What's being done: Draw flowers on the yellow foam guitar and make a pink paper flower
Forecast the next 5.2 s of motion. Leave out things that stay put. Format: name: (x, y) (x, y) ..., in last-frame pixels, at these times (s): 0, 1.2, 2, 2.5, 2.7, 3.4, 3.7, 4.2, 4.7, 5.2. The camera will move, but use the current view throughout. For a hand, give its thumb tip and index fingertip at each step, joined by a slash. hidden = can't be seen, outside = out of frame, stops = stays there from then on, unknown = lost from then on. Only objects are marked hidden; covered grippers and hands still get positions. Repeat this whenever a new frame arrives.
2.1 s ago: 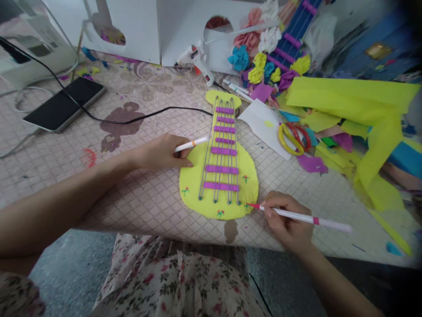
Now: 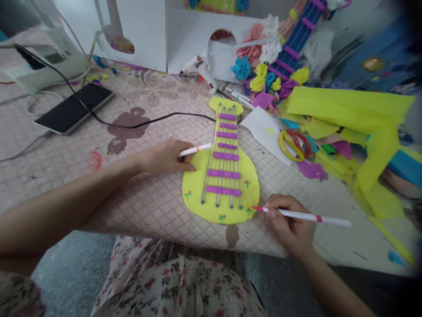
white marker with pink bands: (304, 217) (297, 217) (299, 218) (311, 215) (307, 212) (316, 200) (290, 162) (299, 174) (303, 220) (300, 219)
left hand: (195, 169)/(184, 163) (194, 169)/(184, 162) (195, 169)/(184, 162) (196, 168)/(184, 162) (197, 167)/(183, 162) (198, 153)/(187, 160) (201, 155)/(196, 162) (203, 163)/(205, 163) stops
right hand: (269, 211)/(268, 210) (264, 214)/(263, 213) (265, 214)/(264, 213) (273, 206)/(273, 205) (273, 206)/(272, 208) (275, 194)/(277, 192) (266, 160)/(255, 159) (275, 172)/(269, 176) (275, 213)/(272, 215) (273, 212)/(270, 213)

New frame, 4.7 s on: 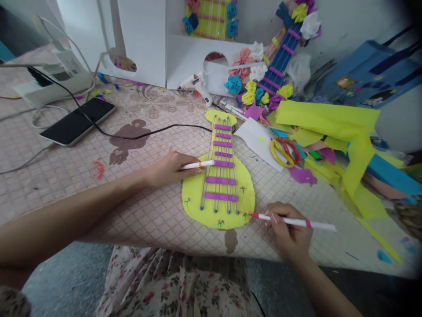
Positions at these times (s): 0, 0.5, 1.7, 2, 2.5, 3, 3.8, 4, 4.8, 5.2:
white marker with pink bands: (294, 222) (292, 221) (289, 232) (267, 238) (260, 239) (260, 237) (271, 238) (267, 237) (259, 238) (260, 222)
right hand: (269, 217)/(266, 218) (268, 216)/(265, 216) (263, 226)/(259, 223) (243, 231)/(239, 231) (238, 231)/(234, 231) (239, 230)/(233, 230) (246, 230)/(242, 230) (244, 230)/(240, 231) (238, 231)/(233, 230) (232, 219)/(227, 215)

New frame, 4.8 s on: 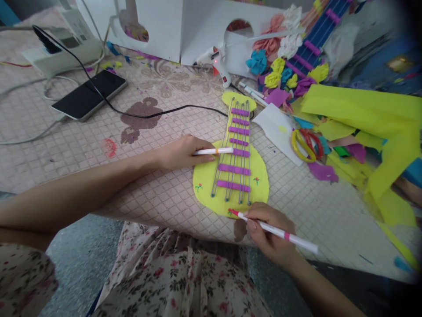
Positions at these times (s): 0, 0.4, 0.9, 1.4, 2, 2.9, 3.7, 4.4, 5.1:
white marker with pink bands: (274, 231) (279, 215) (233, 189) (231, 190) (230, 190) (321, 186) (300, 184) (313, 201) (303, 205)
white marker with orange and green bands: (212, 151) (213, 149) (214, 148) (216, 149) (215, 149) (206, 136) (195, 119) stops
left hand: (214, 160)/(217, 158) (214, 158)/(217, 157) (212, 155)/(214, 156) (210, 155)/(214, 156) (210, 155)/(215, 156) (210, 142)/(213, 144) (205, 129)/(207, 127) stops
right hand: (250, 221)/(245, 220) (246, 209)/(242, 204) (214, 188)/(212, 191) (214, 190)/(211, 191) (213, 190)/(210, 190) (298, 176)/(296, 179) (283, 181)/(280, 182) (292, 194)/(289, 199) (284, 202)/(283, 208)

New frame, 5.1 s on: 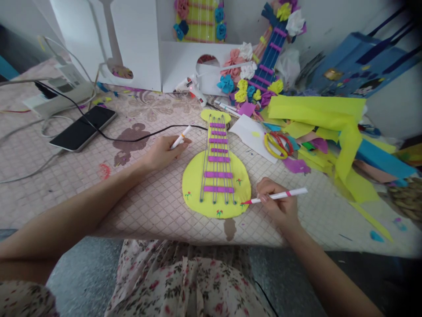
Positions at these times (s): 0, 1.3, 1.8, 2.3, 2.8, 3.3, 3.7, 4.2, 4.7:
white marker with pink bands: (276, 196) (284, 191) (284, 183) (280, 178) (257, 143) (238, 151) (234, 153) (228, 156) (230, 152)
white marker with orange and green bands: (179, 139) (181, 142) (181, 144) (183, 148) (182, 142) (188, 153) (189, 155) (191, 155) (198, 159)
left hand: (187, 146)/(190, 144) (189, 149)/(191, 142) (192, 152)/(197, 152) (196, 161)/(199, 160) (194, 152)/(197, 159) (200, 163)/(200, 167) (202, 166)/(201, 170) (202, 168)/(201, 170) (205, 166)/(199, 176)
right hand: (261, 197)/(261, 202) (269, 188)/(267, 192) (271, 179)/(268, 180) (270, 175)/(268, 180) (252, 141)/(243, 144) (232, 148)/(225, 153) (228, 150)/(221, 154) (220, 155)/(215, 158) (219, 153)/(216, 158)

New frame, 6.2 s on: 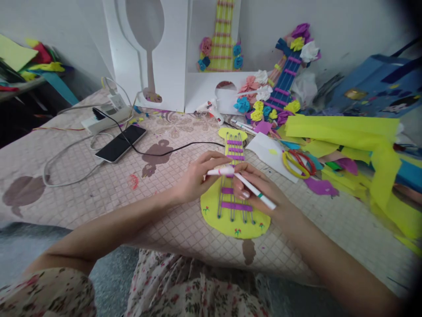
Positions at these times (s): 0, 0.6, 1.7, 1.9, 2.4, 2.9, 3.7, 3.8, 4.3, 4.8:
white marker with pink bands: (220, 172) (223, 200) (193, 152) (194, 151) (194, 151) (196, 152) stops
white marker with orange and green bands: (249, 186) (249, 172) (312, 233) (309, 233) (317, 231) (288, 249) (285, 247) (283, 246) (276, 248) (280, 247)
left hand: (223, 173)/(232, 165) (227, 181)/(218, 187) (211, 161)/(205, 172) stops
right hand: (241, 174)/(236, 170) (239, 172)/(232, 176) (282, 227)/(278, 227) (280, 227)/(277, 228) (287, 226)/(283, 226) (259, 239)/(254, 237) (258, 240)/(253, 238) (257, 240)/(252, 238) (251, 240)/(245, 238) (254, 240)/(249, 238)

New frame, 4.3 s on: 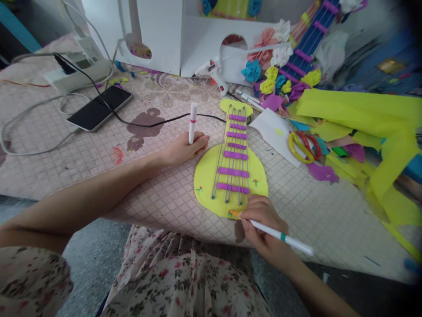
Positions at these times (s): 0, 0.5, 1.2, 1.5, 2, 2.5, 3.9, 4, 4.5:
white marker with pink bands: (193, 124) (193, 124) (197, 130) (196, 136) (197, 144) (203, 151) hidden hidden hidden
white marker with orange and green bands: (271, 232) (275, 231) (268, 198) (272, 137) (254, 143) (243, 146) hidden hidden hidden
left hand: (209, 138)/(200, 152) (209, 139)/(201, 152) (209, 140)/(205, 153) (209, 143)/(209, 150) (214, 149)/(213, 153) (217, 155)/(216, 163) (208, 135)/(208, 135) (207, 135)/(207, 137) (217, 143)/(216, 141)
right hand: (245, 222)/(238, 220) (247, 222)/(243, 221) (243, 192)/(236, 187) (255, 135)/(251, 136) (248, 139)/(241, 143) (236, 142)/(230, 149) unknown

